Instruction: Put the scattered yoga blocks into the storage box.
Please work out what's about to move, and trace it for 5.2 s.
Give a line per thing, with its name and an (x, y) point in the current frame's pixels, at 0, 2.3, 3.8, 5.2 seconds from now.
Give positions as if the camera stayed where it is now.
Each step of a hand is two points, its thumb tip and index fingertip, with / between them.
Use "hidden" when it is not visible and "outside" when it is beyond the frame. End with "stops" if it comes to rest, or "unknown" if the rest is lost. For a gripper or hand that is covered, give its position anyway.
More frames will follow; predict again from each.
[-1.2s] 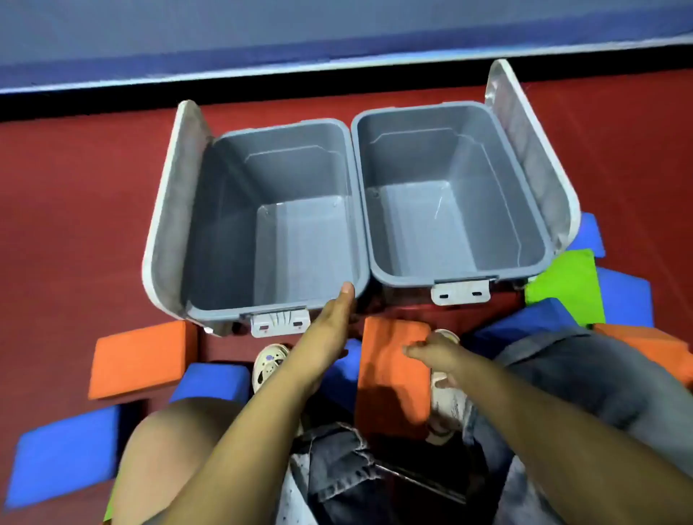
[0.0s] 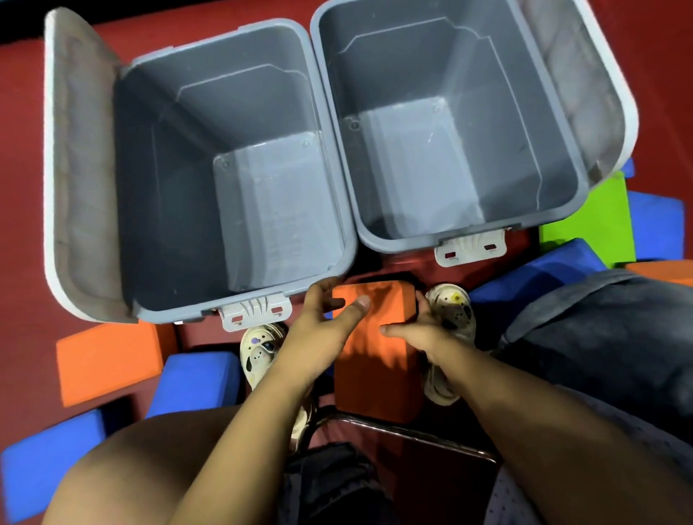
orange yoga block: (376, 349) (251, 236) (284, 166) (493, 183)
blue yoga block: (329, 316) (360, 364) (465, 144) (505, 114)
left hand: (371, 295)/(345, 279) (270, 250)/(191, 188) (353, 242)/(166, 131) (642, 269)/(614, 214)
right hand: (375, 331)/(416, 293) (351, 360)/(357, 305) (577, 57)/(574, 95) (579, 293)/(622, 281)

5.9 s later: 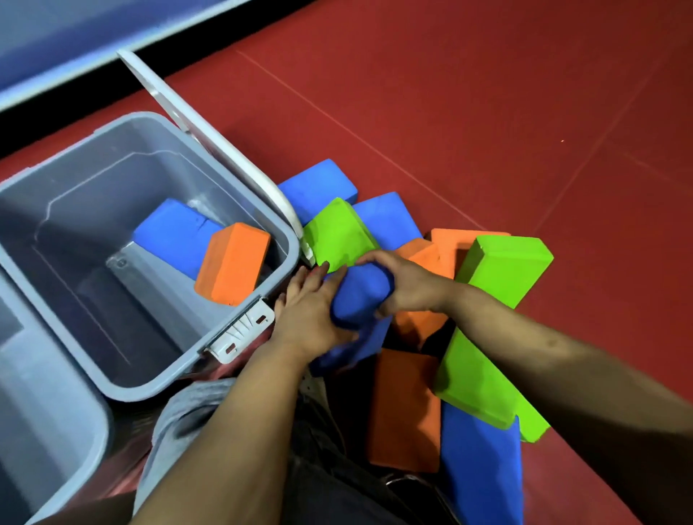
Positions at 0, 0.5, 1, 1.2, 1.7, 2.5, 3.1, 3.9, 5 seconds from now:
blue yoga block: (355, 314) (333, 287) (330, 284) (322, 286) (201, 228) (150, 284) stops
orange yoga block: (420, 298) (410, 292) (417, 302) (402, 297) (371, 287) (148, 239) (198, 259) stops
green yoga block: (482, 379) (482, 379) (482, 379) (482, 379) (482, 379) (482, 379) (482, 379) (479, 361) (400, 270)
left hand: (356, 332)/(343, 261) (337, 287)/(317, 243) (331, 280)/(307, 238) (323, 282)/(295, 239) (139, 322)/outside outside (512, 285)/(442, 207) (496, 300)/(472, 258) (417, 274)/(408, 199)
right hand: (378, 319)/(360, 267) (384, 287)/(374, 231) (398, 291)/(376, 264) (399, 304)/(388, 248) (371, 314)/(383, 237) (102, 273)/(197, 187) (469, 324)/(498, 299) (487, 349)/(526, 369) (426, 297)/(462, 260)

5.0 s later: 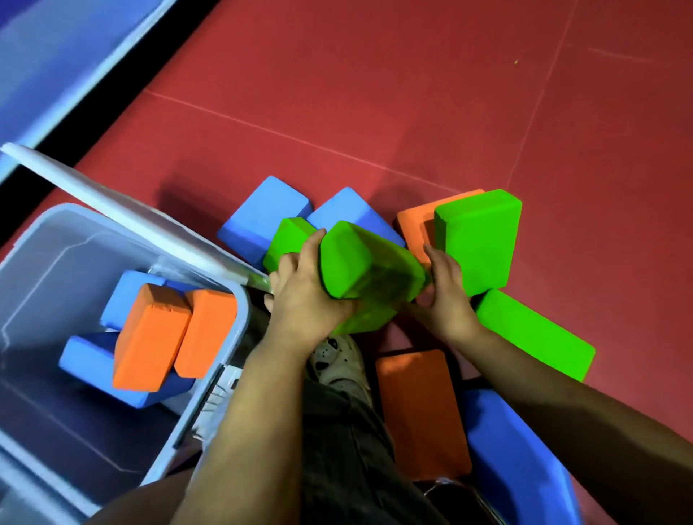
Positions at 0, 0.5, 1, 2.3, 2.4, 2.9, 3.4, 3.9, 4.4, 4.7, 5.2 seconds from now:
green yoga block: (368, 276) (357, 295) (360, 294) (108, 320) (130, 289) stops
orange yoga block: (422, 413) (421, 416) (419, 419) (138, 294) (108, 279) (42, 443) (110, 417) (96, 419) stops
green yoga block: (479, 240) (479, 240) (479, 240) (479, 240) (479, 240) (479, 240) (479, 240) (479, 240) (473, 243) (472, 247) (421, 227)
left hand: (360, 301)/(323, 222) (356, 298)/(313, 238) (356, 298)/(308, 240) outside outside outside outside (293, 262)/(236, 226) (387, 228)/(350, 201) (410, 241)/(375, 198) (433, 253)/(403, 202)

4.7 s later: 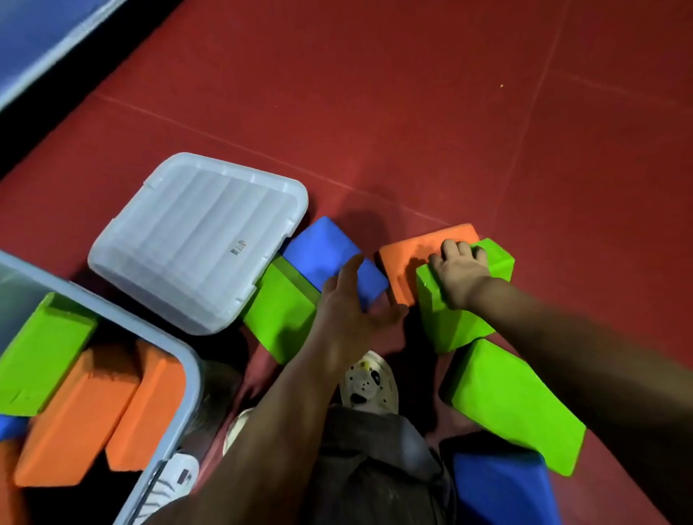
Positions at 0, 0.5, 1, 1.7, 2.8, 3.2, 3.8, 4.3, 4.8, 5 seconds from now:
green yoga block: (463, 296) (407, 286) (383, 316) (367, 319) outside outside outside stops
green yoga block: (516, 405) (516, 405) (525, 398) (521, 447) outside outside (37, 470) (23, 466) stops
green yoga block: (281, 310) (281, 310) (281, 310) (281, 310) (281, 310) (281, 310) (281, 310) (281, 310) (301, 316) (299, 316)
left hand: (399, 309)/(357, 252) (428, 329)/(390, 260) (414, 339)/(378, 287) (399, 342)/(367, 281) unknown
right hand: (449, 287)/(434, 254) (424, 319)/(422, 233) (467, 388)/(491, 336) (484, 453)/(477, 389) outside outside outside (352, 372)/(385, 287) (327, 319)/(350, 289) (309, 315)/(333, 287)

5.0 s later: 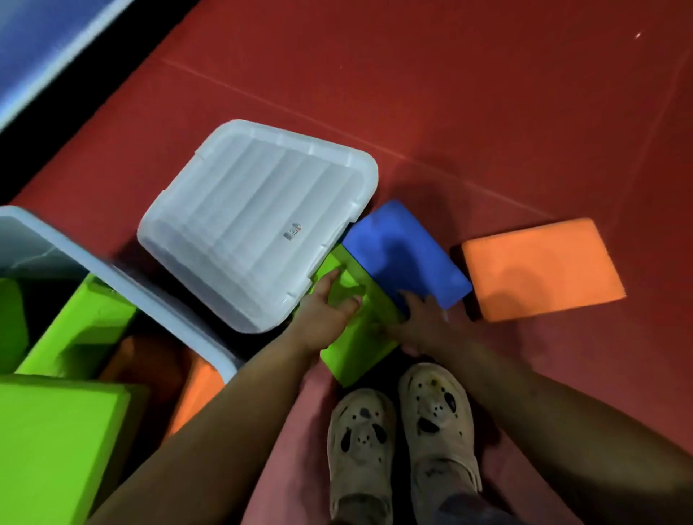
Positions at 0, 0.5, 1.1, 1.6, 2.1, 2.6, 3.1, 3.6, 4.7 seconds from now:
green yoga block: (355, 317) (320, 324) (315, 324) (333, 332) (322, 346) hidden outside outside hidden
blue yoga block: (406, 258) (406, 258) (402, 264) (399, 281) (423, 250) (162, 238) outside outside (37, 331)
left hand: (359, 296)/(340, 269) (366, 303)/(320, 272) (343, 337)/(318, 281) (346, 325)/(320, 285) (334, 358)/(297, 289) unknown
right hand: (374, 323)/(402, 289) (320, 377)/(365, 306) (411, 300)/(427, 268) (407, 295)/(439, 286) (431, 291)/(480, 227) (34, 483)/(54, 175) outside outside (522, 355)/(557, 362)

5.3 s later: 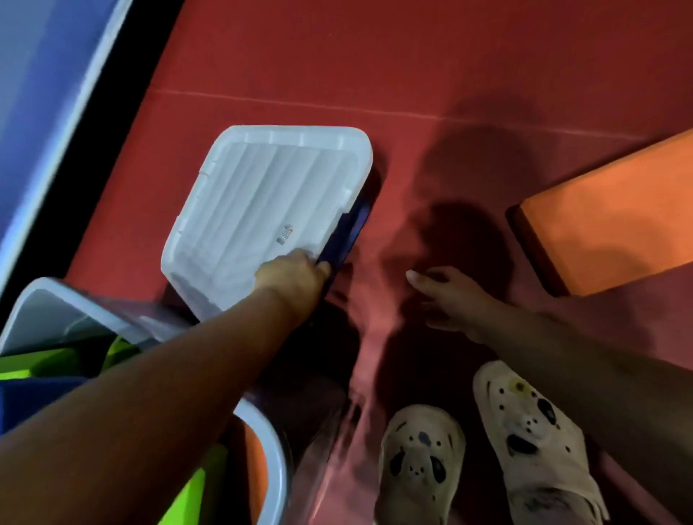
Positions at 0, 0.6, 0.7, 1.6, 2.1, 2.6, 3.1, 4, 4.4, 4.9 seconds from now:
blue yoga block: (344, 236) (301, 237) (306, 236) (456, 219) (459, 255) (465, 250) (431, 293) hidden (152, 495) (152, 495)
orange yoga block: (612, 219) (612, 219) (612, 219) (612, 219) (612, 219) (616, 226) (574, 209) hidden outside outside
white plastic box lid: (265, 217) (232, 172) (239, 173) (257, 232) (281, 241) stops
left hand: (312, 279)/(314, 266) (208, 230)/(212, 145) (215, 226)/(205, 146) (308, 282)/(299, 257) (427, 241)/(418, 243) (472, 253)/(398, 230) (447, 277)/(372, 270) unknown
right hand: (407, 273)/(419, 273) (315, 218)/(349, 185) (319, 219)/(357, 181) (485, 179)/(482, 174) (515, 189)/(478, 188) (645, 185)/outside (617, 186)/(657, 81) unknown

